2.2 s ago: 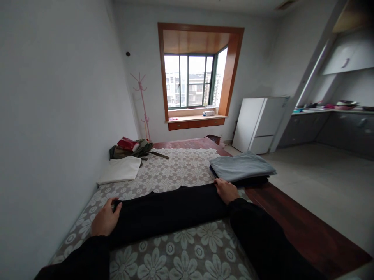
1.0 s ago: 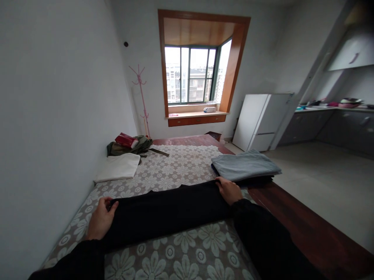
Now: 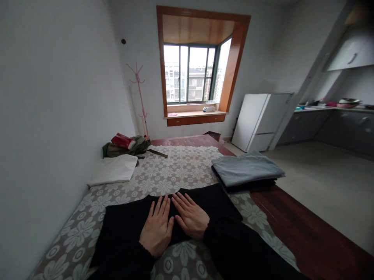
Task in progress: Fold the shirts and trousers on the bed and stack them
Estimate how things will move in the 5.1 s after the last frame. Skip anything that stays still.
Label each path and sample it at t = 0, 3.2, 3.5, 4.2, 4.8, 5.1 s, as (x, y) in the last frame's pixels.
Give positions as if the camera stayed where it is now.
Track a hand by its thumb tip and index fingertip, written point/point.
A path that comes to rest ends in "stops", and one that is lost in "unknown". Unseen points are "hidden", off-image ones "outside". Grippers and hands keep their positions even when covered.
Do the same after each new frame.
black garment: (172, 212) hidden (163, 225) (193, 214) (194, 214) (195, 213)
right hand: (175, 219)/(170, 199) (184, 223)/(173, 214) (179, 257)/(170, 224) (206, 200)/(202, 189) (208, 200)/(206, 191) (211, 197)/(210, 190)

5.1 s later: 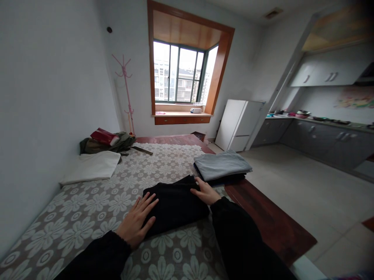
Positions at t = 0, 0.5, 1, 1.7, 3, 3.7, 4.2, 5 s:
black garment: (175, 205) (174, 206) (172, 206) (174, 187) (214, 155) (217, 163) (213, 164) (226, 159)
left hand: (153, 217)/(160, 200) (148, 209)/(143, 196) (151, 206)/(151, 194) (140, 205)/(143, 194) (140, 206)/(143, 197) (142, 206)/(145, 198) stops
right hand: (190, 190)/(190, 184) (190, 193)/(197, 187) (187, 187)/(189, 186) (188, 168)/(183, 152) (225, 140)/(215, 135) (230, 153)/(227, 146) (223, 160)/(218, 158) (195, 158)/(196, 159)

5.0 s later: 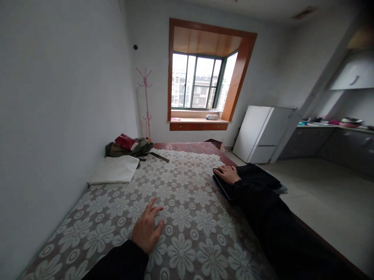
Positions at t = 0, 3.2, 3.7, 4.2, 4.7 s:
white T-shirt with dark print: (116, 170) (153, 187) (158, 182) (160, 189) (160, 189)
right hand: (215, 170)/(216, 171) (196, 178)/(192, 171) (197, 179)/(193, 173) (198, 182)/(194, 173) (196, 171)/(194, 170)

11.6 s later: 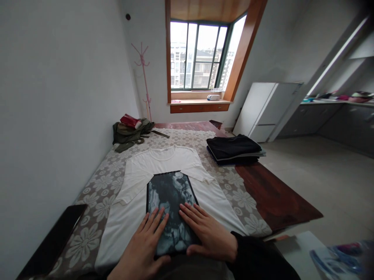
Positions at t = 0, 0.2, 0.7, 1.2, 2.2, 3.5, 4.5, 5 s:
white T-shirt with dark print: (171, 202) (170, 201) (171, 194) (170, 187) (172, 183) (171, 184) stops
left hand: (168, 253)/(171, 214) (172, 218)/(172, 196) (167, 213)/(167, 191) (169, 205)/(168, 181) (166, 185)/(170, 183) (165, 183)/(167, 187) (162, 183)/(165, 186) (167, 187)/(168, 187)
right hand: (184, 251)/(177, 210) (176, 215)/(172, 195) (181, 217)/(175, 189) (180, 208)/(172, 180) (177, 188)/(174, 182) (176, 186)/(176, 185) (178, 184)/(178, 184) (177, 187)/(176, 185)

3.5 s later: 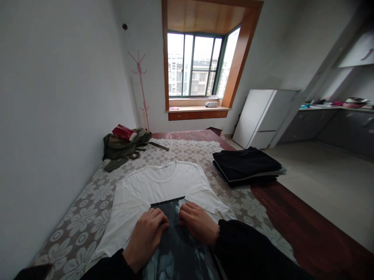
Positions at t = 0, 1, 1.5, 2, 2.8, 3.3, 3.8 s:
left hand: (166, 224)/(168, 229) (162, 224)/(165, 229) (168, 230)/(170, 231) (167, 228)/(167, 233) (164, 224)/(165, 229) (176, 250)/(174, 209) (172, 233)/(168, 205)
right hand: (180, 224)/(180, 223) (182, 221)/(183, 221) (182, 228)/(180, 225) (183, 223)/(182, 224) (184, 222)/(182, 223) (182, 257)/(170, 212) (180, 242)/(174, 205)

